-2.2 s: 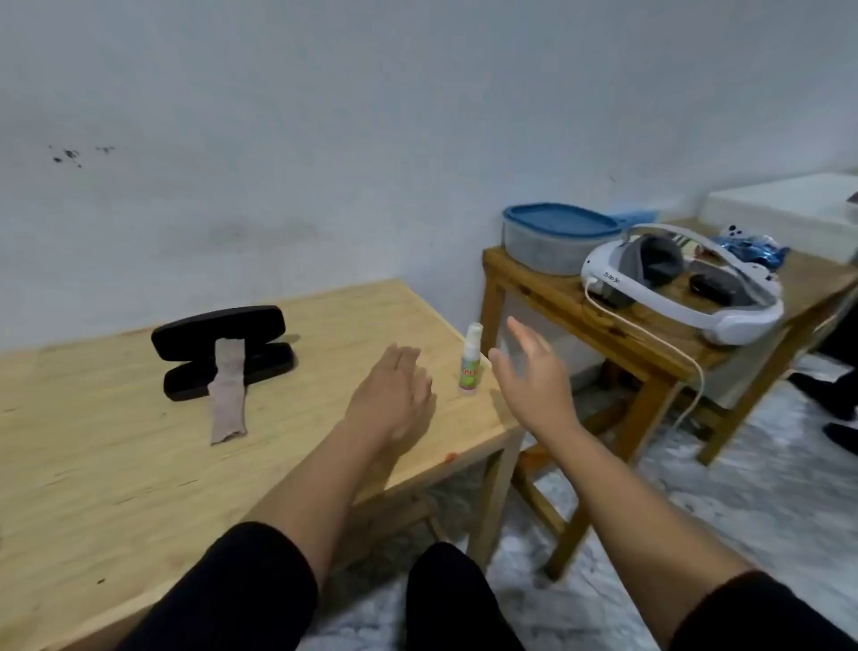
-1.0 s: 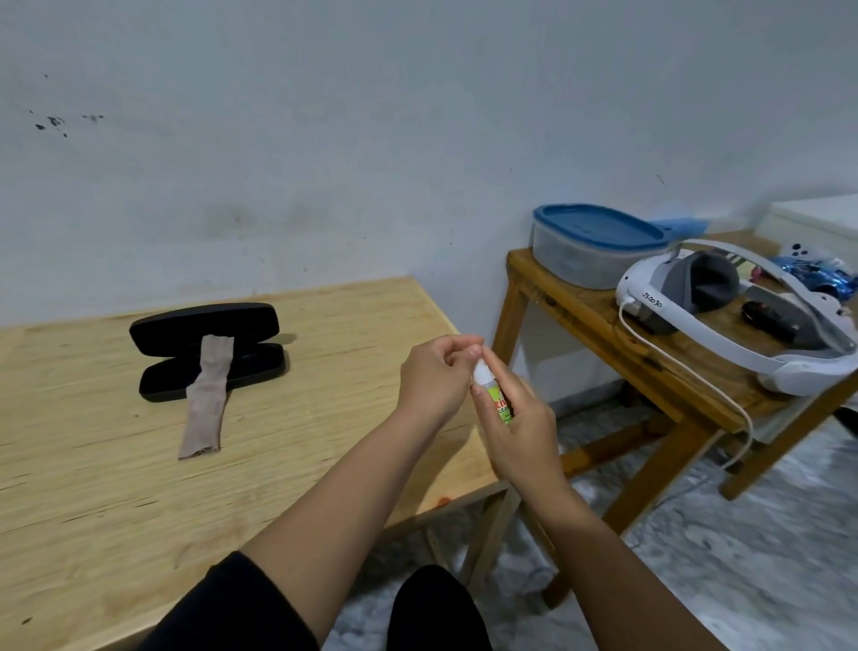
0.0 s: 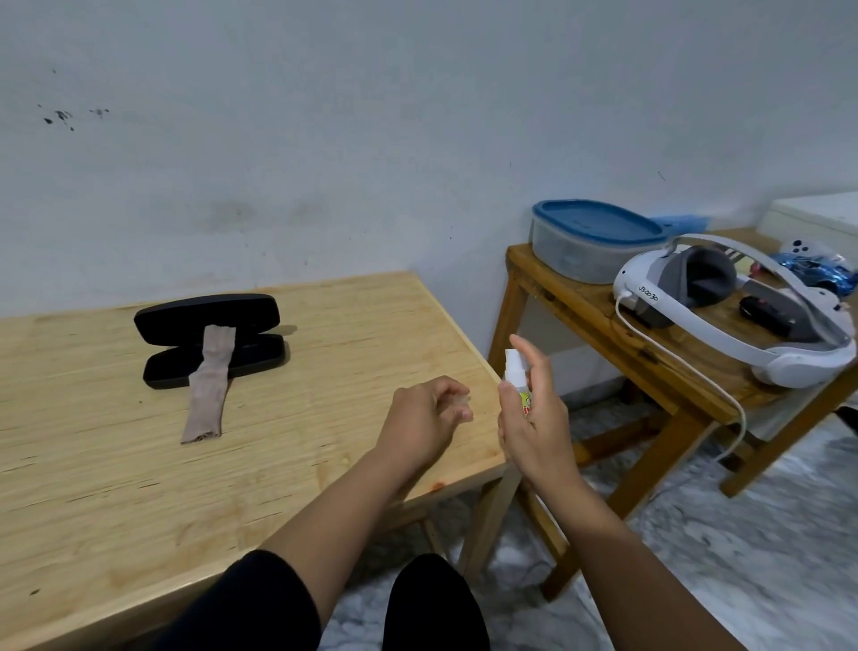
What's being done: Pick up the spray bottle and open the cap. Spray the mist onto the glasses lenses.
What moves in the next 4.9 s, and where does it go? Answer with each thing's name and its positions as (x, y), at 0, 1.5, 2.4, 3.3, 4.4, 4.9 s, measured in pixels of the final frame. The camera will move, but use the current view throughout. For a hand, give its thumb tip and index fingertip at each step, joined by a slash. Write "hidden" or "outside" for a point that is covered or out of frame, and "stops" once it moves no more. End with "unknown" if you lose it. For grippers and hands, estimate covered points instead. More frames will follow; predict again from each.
small spray bottle with green label: (519, 385) (95, 358) outside (105, 367) (96, 361) (55, 364)
left hand: (473, 407)/(468, 387) outside outside outside outside outside
right hand: (500, 379)/(504, 335) (54, 359)/(53, 312) outside (68, 360)/(58, 330) (59, 355)/(56, 335) (19, 358)/(12, 340)

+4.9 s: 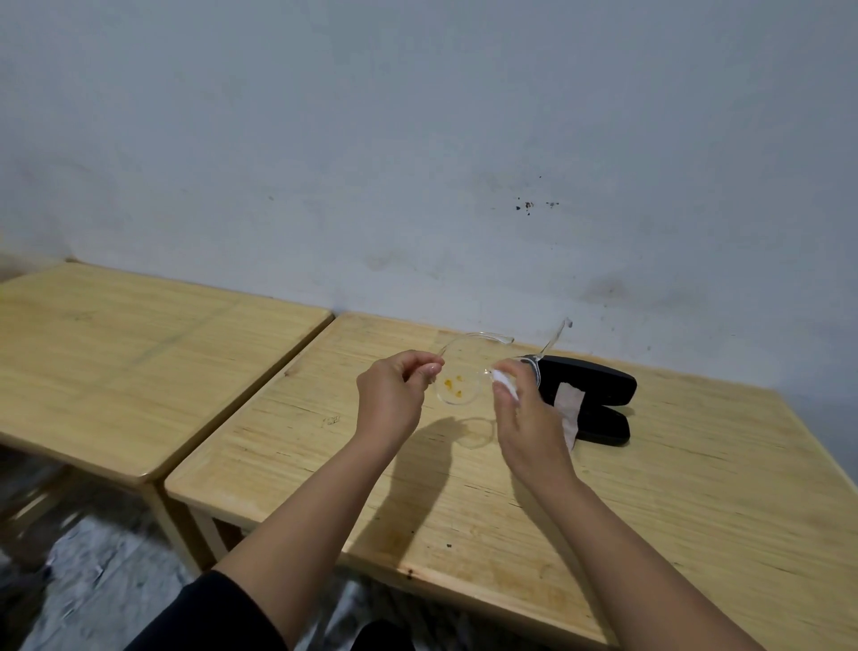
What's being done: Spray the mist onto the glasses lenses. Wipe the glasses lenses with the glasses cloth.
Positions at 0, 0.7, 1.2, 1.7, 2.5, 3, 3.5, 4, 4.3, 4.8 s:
small spray bottle with green label: (509, 391) (516, 414) (517, 421) (755, 469) outside outside outside stops
clear-framed glasses: (487, 372) (487, 345) (496, 344) (608, 381) (783, 474) (791, 480) (668, 416) (454, 383) (436, 382) (447, 383)
beige glasses cloth: (568, 412) (568, 412) (568, 412) (568, 412) (568, 412) (568, 412) (568, 412) (568, 412) (568, 412) (559, 440)
left hand: (434, 361)/(444, 361) (426, 344)/(438, 339) (435, 341)/(449, 337) (542, 364)/(556, 367) (705, 429)/(707, 430) (706, 427)/(718, 431) (593, 380)/(604, 384) (403, 367)/(412, 367) (389, 373)/(397, 370) (403, 373)/(409, 371)
right hand: (498, 381)/(492, 365) (519, 373)/(510, 368) (518, 396)/(515, 368) (757, 445)/(769, 406) outside outside (823, 492)/(841, 451) (568, 419)/(566, 396) (550, 410)/(542, 397) (551, 417)/(543, 396)

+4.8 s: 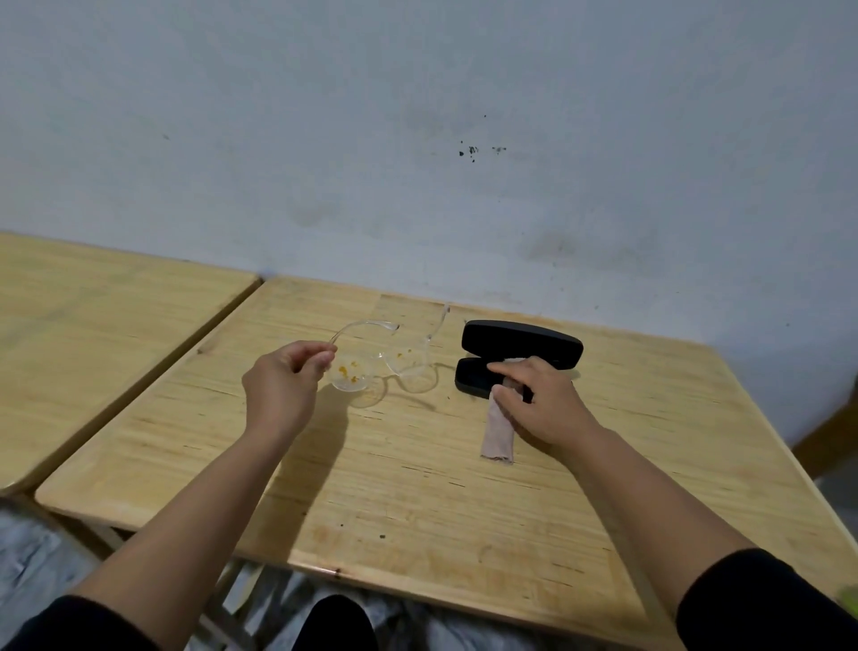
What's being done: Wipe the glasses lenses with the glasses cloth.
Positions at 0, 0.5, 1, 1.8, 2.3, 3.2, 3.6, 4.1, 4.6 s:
clear-framed glasses: (379, 358) (397, 366) (449, 379) (480, 404) (500, 402) (478, 392) (504, 404) (485, 409) (515, 418)
beige glasses cloth: (501, 415) (493, 419) (502, 382) (512, 397) (537, 399) (504, 400) (531, 396) (513, 437) (539, 402)
left hand: (330, 348)/(337, 346) (346, 356)/(354, 352) (393, 367)/(401, 364) (422, 395)/(435, 405) (427, 401)/(452, 409) (431, 409)/(424, 393) (450, 412)/(449, 420) (421, 408)/(418, 414) (454, 427)/(450, 435)
right hand: (496, 387)/(488, 364) (491, 411)/(492, 416) (517, 375)/(511, 380) (527, 390)/(525, 391) (549, 386)/(551, 382) (504, 390)/(498, 388) (539, 385)/(538, 382) (515, 422)/(506, 420) (544, 391)/(545, 386)

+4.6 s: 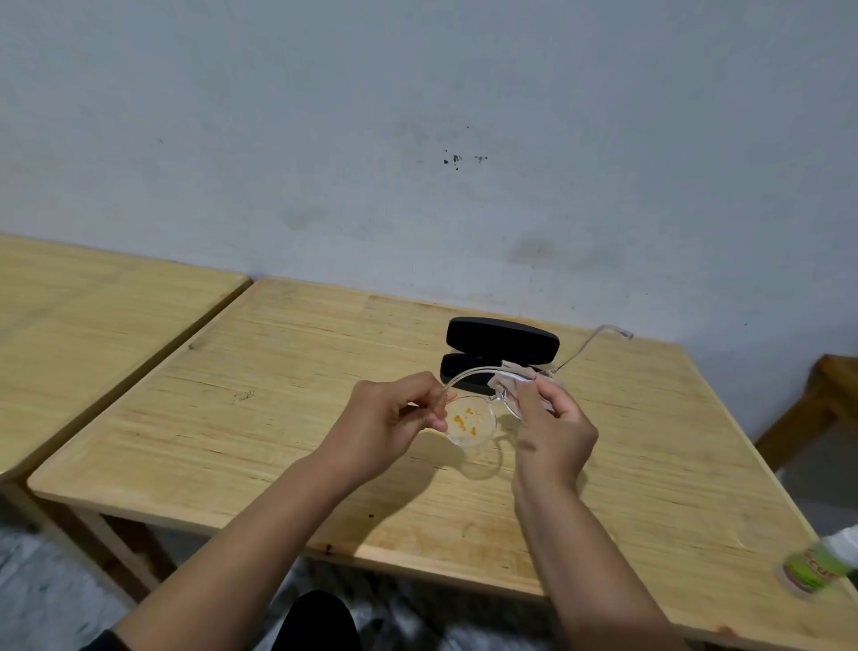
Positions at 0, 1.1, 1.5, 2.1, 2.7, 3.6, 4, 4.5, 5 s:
clear-framed glasses: (495, 400) (451, 361) (488, 369) (501, 355) (506, 366) (480, 371) (507, 365) (489, 373) (514, 362)
beige glasses cloth: (516, 384) (481, 413) (464, 390) (471, 385) (477, 385) (451, 404) (483, 387) (448, 415) (488, 392)
left hand: (438, 410)/(435, 416) (395, 384)/(393, 387) (430, 395)/(431, 397) (445, 392)/(441, 394) (452, 396)/(452, 397) (421, 388)/(421, 387) (465, 406)/(460, 404) (429, 395)/(431, 393) (457, 404)/(456, 408)
right hand: (521, 378)/(522, 373) (496, 415)/(490, 409) (482, 379)/(484, 375) (476, 377)/(476, 360) (486, 383)/(483, 362) (459, 386)/(452, 395) (487, 373)/(483, 367) (449, 399)/(439, 407) (503, 375)/(491, 367)

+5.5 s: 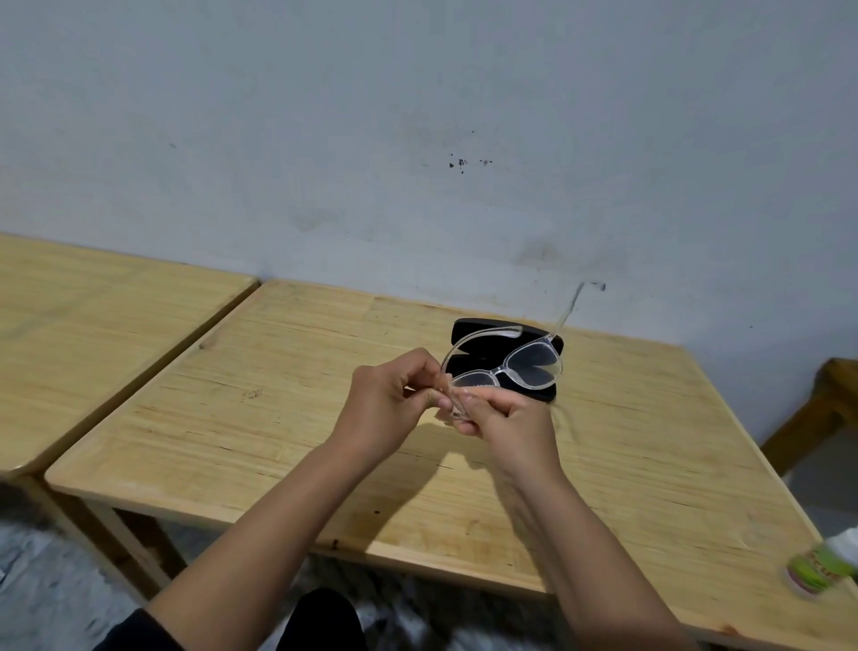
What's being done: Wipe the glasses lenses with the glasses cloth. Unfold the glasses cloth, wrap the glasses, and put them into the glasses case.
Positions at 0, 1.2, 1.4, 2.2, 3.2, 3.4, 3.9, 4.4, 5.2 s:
clear-framed glasses: (500, 370) (403, 344) (327, 341) (259, 382) stops
beige glasses cloth: (459, 408) (426, 415) (410, 431) (388, 448) (485, 420) (472, 414) (478, 435) (490, 447) (530, 405)
left hand: (445, 396)/(442, 388) (333, 371)/(332, 377) (254, 380)/(257, 387) (200, 434)/(201, 397) (465, 423)/(470, 407) (457, 390)/(459, 388) (495, 388)/(495, 385) (513, 376)/(511, 370) (499, 354)/(504, 346)
right hand: (457, 389)/(449, 389) (432, 400)/(424, 398) (415, 422)/(413, 415) (398, 444)/(393, 433) (472, 417)/(478, 393) (495, 415)/(501, 394) (493, 403)/(493, 394) (511, 390)/(504, 381) (572, 358)/(569, 357)

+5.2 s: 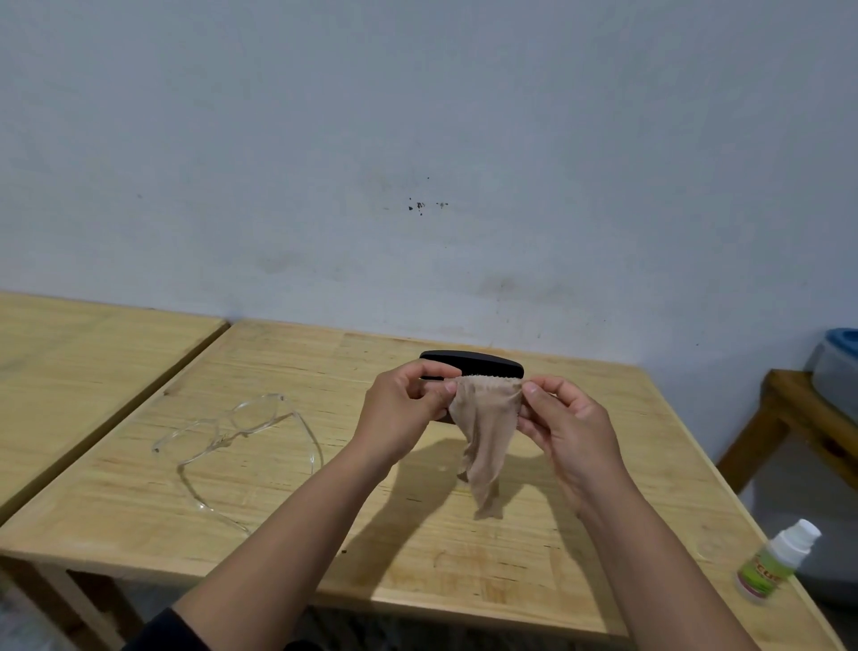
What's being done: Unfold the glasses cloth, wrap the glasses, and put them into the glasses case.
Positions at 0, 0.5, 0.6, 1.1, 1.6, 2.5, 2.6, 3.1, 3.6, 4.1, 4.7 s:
beige glasses cloth: (487, 432) (487, 451) (486, 453) (502, 444) (493, 422) (481, 503) (480, 502) (471, 494) (475, 500) (462, 491) (462, 491)
left hand: (456, 385)/(460, 377) (502, 414)/(494, 399) (500, 424)/(488, 402) (438, 401)/(436, 387) (412, 378)/(435, 365) (444, 476)/(452, 459) (446, 468)/(461, 465) (447, 486)/(442, 447) (437, 547)/(436, 501) (286, 497)/(299, 472) (174, 473)/(188, 455)
right hand: (522, 385)/(518, 385) (518, 391)/(516, 390) (521, 392)/(519, 389) (560, 389)/(557, 379) (572, 381)/(571, 373) (540, 478)/(529, 467) (525, 471)/(519, 451) (510, 493)/(505, 471) (544, 582)/(531, 570) (401, 469)/(388, 461) (305, 428)/(287, 423)

